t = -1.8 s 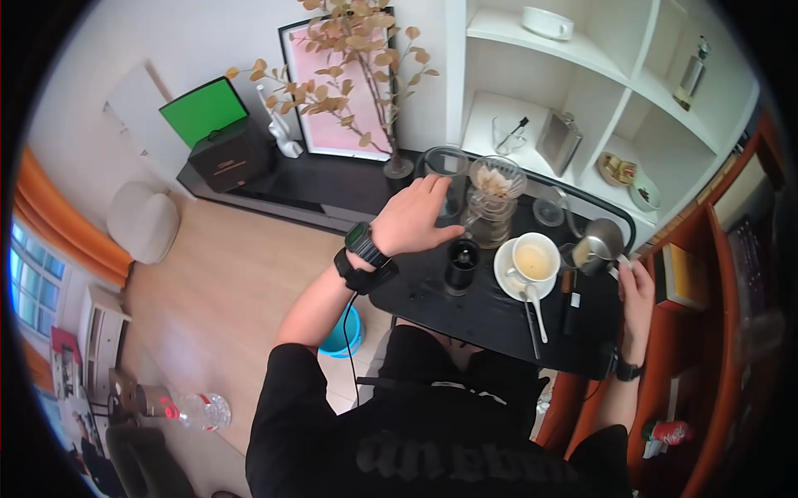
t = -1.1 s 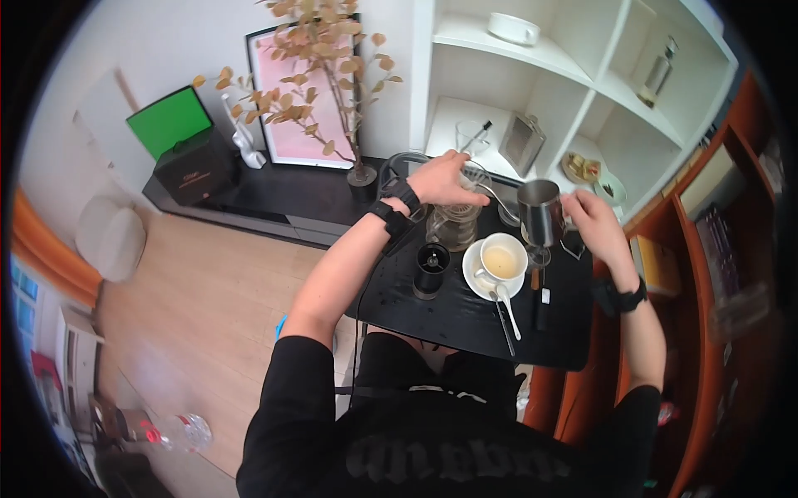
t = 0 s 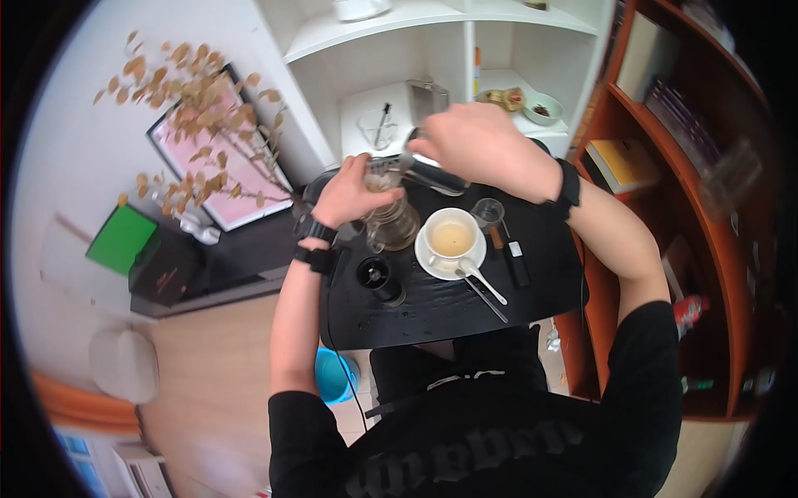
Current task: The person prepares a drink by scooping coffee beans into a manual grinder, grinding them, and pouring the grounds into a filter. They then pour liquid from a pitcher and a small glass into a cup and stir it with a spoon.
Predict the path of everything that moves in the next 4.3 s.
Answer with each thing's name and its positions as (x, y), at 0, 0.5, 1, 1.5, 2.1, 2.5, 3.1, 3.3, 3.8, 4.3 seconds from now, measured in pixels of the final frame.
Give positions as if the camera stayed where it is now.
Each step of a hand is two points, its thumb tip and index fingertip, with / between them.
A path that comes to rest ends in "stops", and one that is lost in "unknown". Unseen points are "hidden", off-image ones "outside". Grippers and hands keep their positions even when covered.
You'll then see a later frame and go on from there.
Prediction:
steel gooseneck pitcher: (434, 176) (483, 212) (558, 250) (552, 254) stops
left hand: (399, 196)/(366, 158) (396, 195)/(364, 161) (400, 195)/(367, 157) (402, 204)/(370, 146) (400, 202)/(374, 148) (379, 289)/(337, 244) (404, 294)/(385, 271) (401, 291)/(374, 262) (374, 259)/(383, 252) (372, 261)/(382, 252)
right hand: (415, 146)/(445, 144) (519, 200)/(521, 225) (581, 260)/(574, 279) (572, 265)/(570, 272) (601, 255)/(601, 255) (572, 277)/(572, 275) (533, 282)/(534, 268) (516, 297)/(522, 268) (553, 247)/(549, 231) (530, 193)/(525, 185)

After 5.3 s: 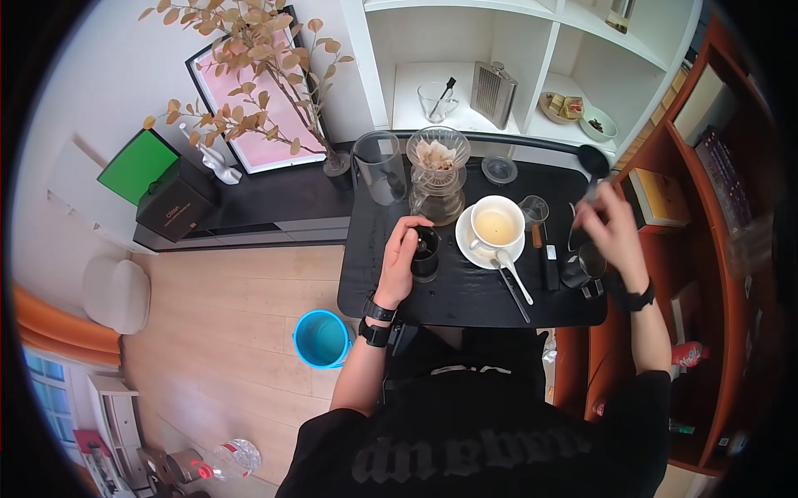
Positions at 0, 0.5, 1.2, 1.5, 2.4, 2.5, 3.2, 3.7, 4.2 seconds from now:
black manual coffee grinder: (425, 254) (423, 256) (426, 260) (426, 261) (420, 267) (424, 272) (464, 320) (443, 320) (424, 279)
grinder crank handle with lid: (592, 181) (459, 242) (442, 249) (439, 254) (442, 262) (467, 274) (510, 327) (490, 302) (465, 295)
left hand: (408, 229)/(428, 226) (391, 226)/(426, 224) (421, 235)/(430, 234) (425, 244)/(430, 238) (435, 287)/(425, 258) (436, 294)/(424, 263) (461, 333)/(461, 296) (446, 344)/(439, 296) (441, 298)/(422, 266)
right hand: (582, 211)/(589, 211) (476, 270)/(464, 257) (488, 277)/(466, 246) (490, 289)/(454, 247) (487, 292)/(447, 256) (493, 298)/(458, 259) (475, 404)/(481, 397) (506, 278)/(504, 286) (480, 332)/(477, 313)

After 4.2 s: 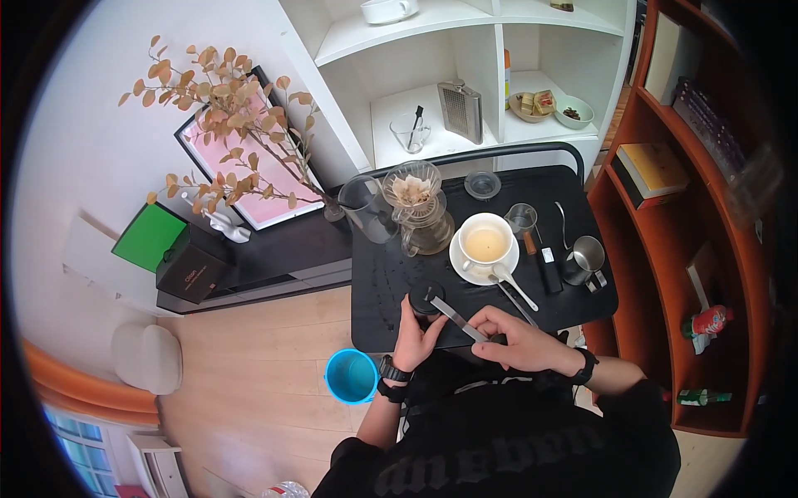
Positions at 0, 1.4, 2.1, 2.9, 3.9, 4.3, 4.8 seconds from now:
black manual coffee grinder: (425, 306) (442, 335) (431, 351) (464, 357) (437, 342) (452, 354) (423, 326)
grinder crank handle with lid: (455, 317) (488, 345) (492, 308) (518, 322) (503, 321) (515, 329) (483, 330)
left hand: (444, 322)/(421, 295) (407, 320)/(416, 319) (373, 330)/(398, 327) (420, 330)/(430, 334) (381, 315)/(403, 317) (398, 320)/(420, 323) (369, 311)/(393, 313)
right hand: (474, 350)/(472, 332) (475, 343)/(481, 334) (507, 271)/(515, 266) (521, 319)/(528, 310) (519, 295)/(530, 294) (531, 298)/(540, 293) (510, 343)/(520, 339)

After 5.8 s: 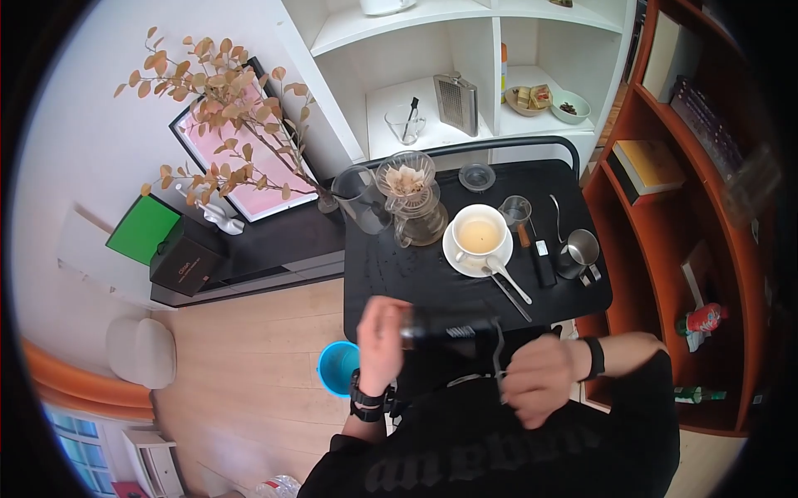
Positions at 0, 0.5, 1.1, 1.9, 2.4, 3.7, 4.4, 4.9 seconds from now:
black manual coffee grinder: (444, 330) (448, 321) (468, 353) (443, 328) (423, 301) (463, 357) (445, 348) (458, 352)
grinder crank handle with lid: (499, 352) (500, 344) (524, 333) (496, 344) (477, 319) (511, 318) (500, 344) (499, 352)
left hand: (392, 306)/(405, 308) (394, 302)/(407, 306) (418, 315)/(432, 322) (392, 302)/(407, 307) (376, 296)/(397, 302) (418, 317)/(435, 325) (429, 380)/(438, 331) (452, 366)/(448, 335)
right hand: (509, 418)/(524, 396) (513, 386)/(527, 375) (536, 316)/(545, 314) (503, 378)/(516, 374) (503, 361)/(519, 359) (515, 269)/(523, 272) (508, 361)/(511, 364) (509, 365)/(516, 362)

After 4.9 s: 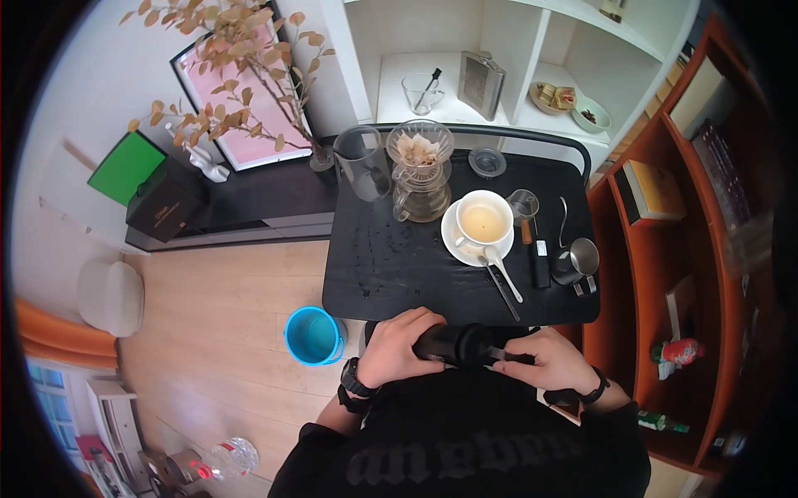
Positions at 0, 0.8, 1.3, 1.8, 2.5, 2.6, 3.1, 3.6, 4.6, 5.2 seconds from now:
black manual coffee grinder: (449, 345) (390, 322) (388, 321) (379, 312) (398, 323) (397, 321) (407, 335) (380, 305) (419, 330) (380, 304)
grinder crank handle with lid: (495, 352) (556, 176) (549, 188) stops
long metal spoon: (503, 293) (503, 293) (503, 293) (503, 293) (501, 278) (501, 278) (496, 285) (499, 281) (494, 272) (492, 302)
left hand: (439, 357)/(441, 325) (412, 343)/(407, 324) (415, 340)/(407, 319) (415, 325)/(404, 308) (415, 325)/(401, 304) (415, 324)/(401, 303) (415, 324)/(402, 300) (370, 318)/(410, 303) (422, 328)/(416, 300) (390, 323)/(404, 293)
right hand: (502, 367)/(508, 364) (568, 185)/(574, 186) (559, 185)/(562, 189) (538, 304)/(539, 305) (520, 298)/(524, 300) (523, 298)/(526, 301) (530, 300)/(525, 301) (539, 287)/(524, 287) (523, 289)/(519, 285) (524, 298)/(520, 303)

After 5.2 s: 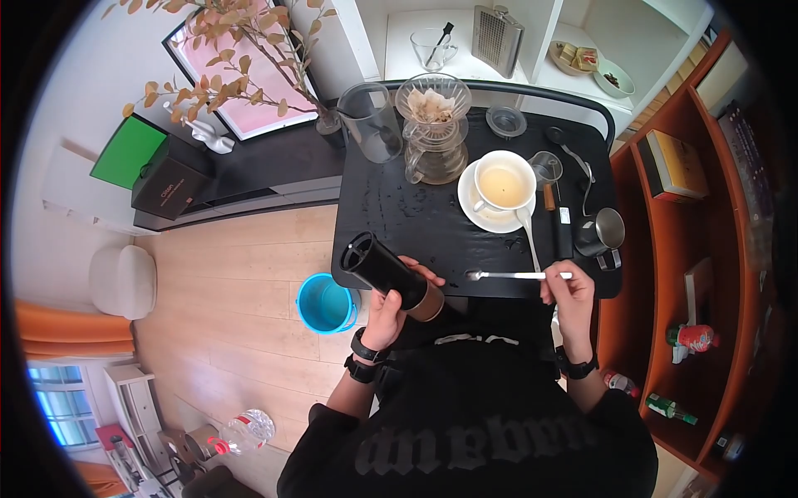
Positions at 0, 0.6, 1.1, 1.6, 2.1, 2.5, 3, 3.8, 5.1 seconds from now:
black manual coffee grinder: (391, 276) (432, 303) (430, 290) (443, 293) (417, 276) (425, 280) (424, 281) (421, 287) (414, 288)
long metal spoon: (514, 275) (503, 284) (520, 288) (497, 296) (520, 212) (502, 124) (499, 144) (484, 294) (487, 125)
left hand: (403, 298)/(418, 263) (442, 307)/(432, 273) (428, 296)/(418, 264) (426, 298)/(430, 270) (424, 292)/(407, 263) (433, 297)/(418, 267) (430, 297)/(417, 265) (408, 296)/(404, 265) (432, 302)/(415, 275)
right hand: (548, 271)/(543, 277) (536, 271)/(531, 283) (569, 274)/(560, 288) (517, 295)/(521, 299) (568, 216)/(556, 222) (538, 148)/(535, 135) (547, 167)/(538, 166) (514, 296)/(522, 302) (521, 145)/(521, 145)

